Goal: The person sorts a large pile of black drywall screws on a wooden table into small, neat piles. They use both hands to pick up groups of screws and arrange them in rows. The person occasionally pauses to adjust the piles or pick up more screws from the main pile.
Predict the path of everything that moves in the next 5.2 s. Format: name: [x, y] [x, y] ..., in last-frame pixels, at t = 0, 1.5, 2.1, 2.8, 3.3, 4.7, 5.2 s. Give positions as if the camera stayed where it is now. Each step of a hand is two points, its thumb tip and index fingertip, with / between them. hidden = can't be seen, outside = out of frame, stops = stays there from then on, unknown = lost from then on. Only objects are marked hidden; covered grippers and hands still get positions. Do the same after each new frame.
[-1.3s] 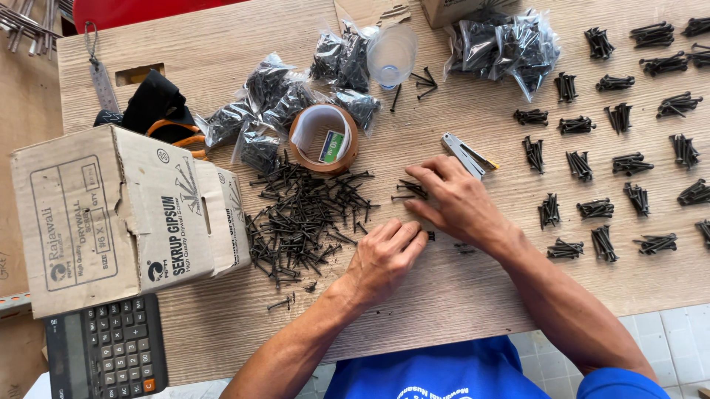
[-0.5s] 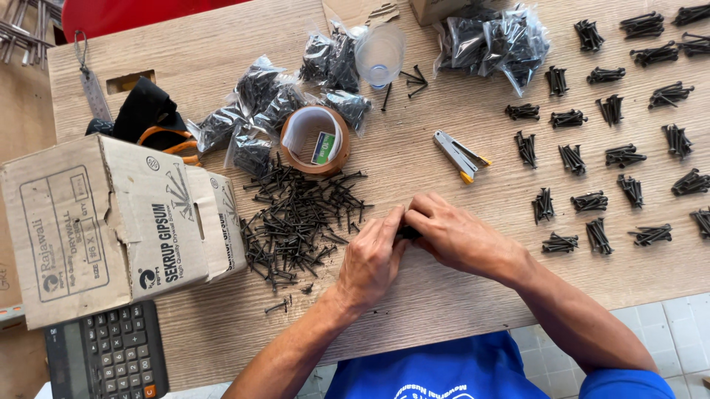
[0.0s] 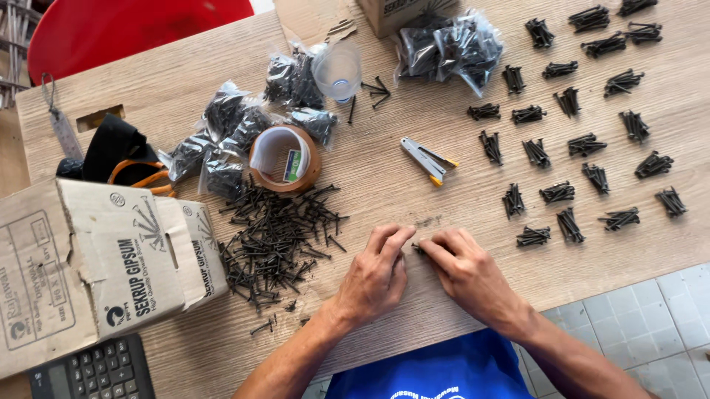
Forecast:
small silver and yellow stapler: [426, 160] [376, 150] stops
small bunch of black screws: [418, 246] [439, 115] stops
small bunch of black screws: hidden hidden [338, 222] [384, 225] [388, 228] [410, 250] [401, 258]
left hand: [398, 262]/[414, 225] [373, 186]/[377, 159] [319, 227]/[321, 213] [369, 230]/[369, 228] [375, 227]/[381, 229] [395, 250]/[403, 239] [382, 247]/[398, 230]
right hand: [429, 256]/[418, 246] [439, 124]/[452, 103] [361, 228]/[359, 230] [402, 233]/[399, 226] [409, 250]/[406, 246] [418, 255]/[416, 236] [414, 264]/[410, 260]

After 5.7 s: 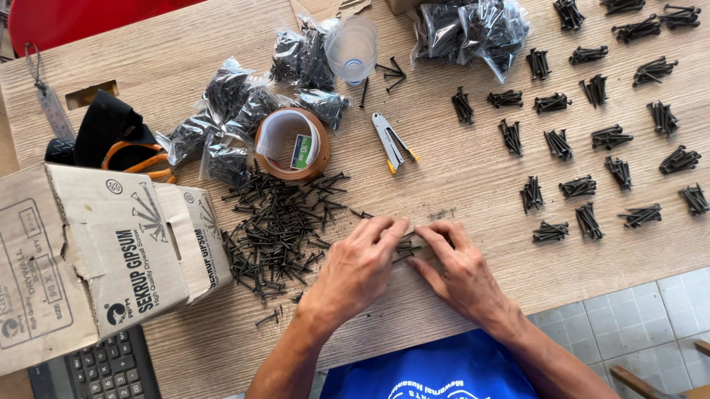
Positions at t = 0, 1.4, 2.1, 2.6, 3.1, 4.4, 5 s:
small bunch of black screws: [405, 246] [417, 267] [419, 266] [419, 266] [419, 264] [400, 239] [438, 222]
left hand: [385, 248]/[408, 225] [422, 280]/[423, 280] [424, 278]/[425, 278] [422, 279]/[423, 282] [423, 279]/[424, 282] [390, 263]/[388, 231] [429, 230]/[439, 215]
right hand: [412, 257]/[414, 229] [366, 228]/[359, 231] [384, 226]/[391, 220] [347, 176]/[338, 175] [345, 184]/[339, 181] [406, 260]/[397, 226] [452, 224]/[440, 213]

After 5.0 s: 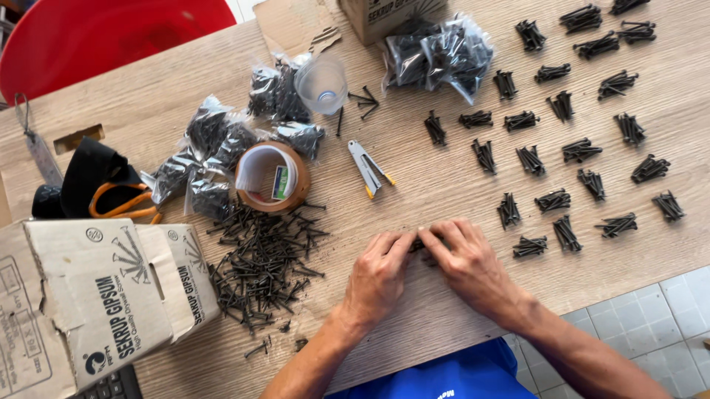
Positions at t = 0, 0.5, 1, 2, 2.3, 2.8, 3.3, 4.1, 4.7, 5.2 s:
small bunch of black screws: [418, 244] [435, 179] [441, 177] [444, 173] stops
small bunch of black screws: hidden hidden hidden hidden hidden hidden [274, 278] [369, 270] [393, 264] [396, 262]
left hand: [409, 252]/[418, 237] [434, 193]/[436, 153] [439, 191]/[440, 151] [444, 187]/[446, 144] [449, 181]/[450, 141] [453, 186]/[436, 150] [291, 286]/[277, 272] [360, 287]/[355, 272] [375, 278]/[381, 254] [394, 281]/[393, 245]
right hand: [432, 245]/[419, 234] [443, 176]/[441, 173] [460, 179]/[453, 168] [461, 174]/[450, 160] [463, 176]/[448, 161] [484, 165]/[468, 141] [400, 277]/[376, 272] [379, 275]/[386, 271] [410, 252]/[413, 248] [402, 257]/[403, 252]

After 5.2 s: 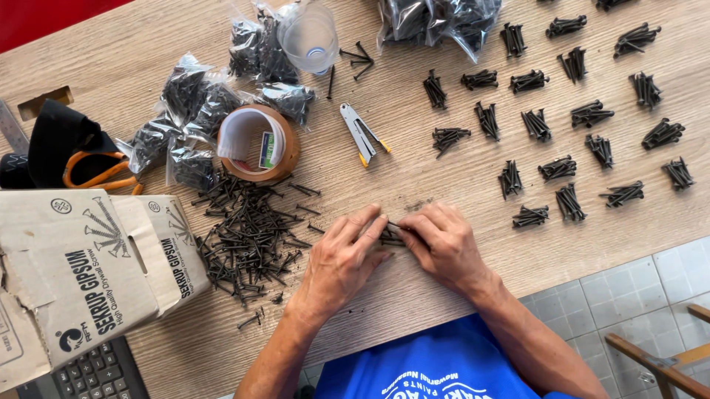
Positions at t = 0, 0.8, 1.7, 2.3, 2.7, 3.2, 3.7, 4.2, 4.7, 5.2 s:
small bunch of black screws: [392, 234] [390, 236] [393, 237] [391, 241] [387, 244] [381, 261] [367, 269] [366, 272] [367, 273] [368, 266]
left hand: [389, 254]/[389, 217] [385, 253]/[377, 222] [393, 262]/[388, 224] [388, 250]/[385, 234] [388, 255]/[388, 217] [375, 264]/[380, 262] [365, 269]/[369, 266] [363, 270]/[365, 273] [362, 271]/[366, 271] [356, 268]/[359, 262]
right hand: [398, 229]/[400, 223] [401, 222]/[405, 219] [402, 222]/[404, 219] [402, 221]/[404, 218] [412, 217]/[412, 215] [328, 197]/[339, 195] [307, 200]/[308, 182] [298, 206]/[299, 193] [316, 230]/[284, 208] [359, 246]/[345, 236]

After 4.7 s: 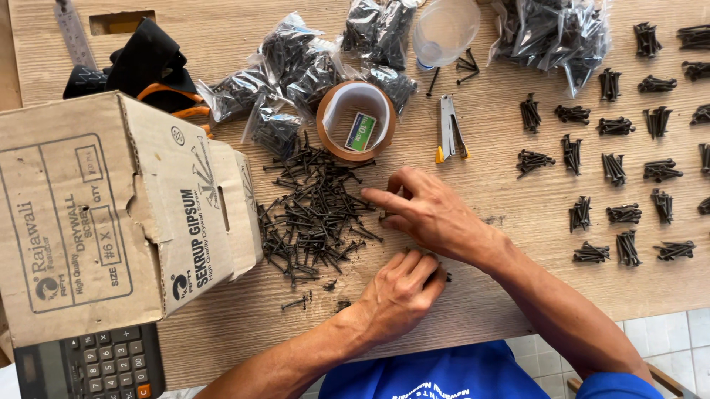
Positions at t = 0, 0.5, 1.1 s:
left hand: [435, 272]/[438, 273] [431, 268]/[436, 262] [437, 271]/[441, 241]
right hand: [385, 222]/[365, 192] [432, 246]/[419, 234] [449, 273]/[439, 252]

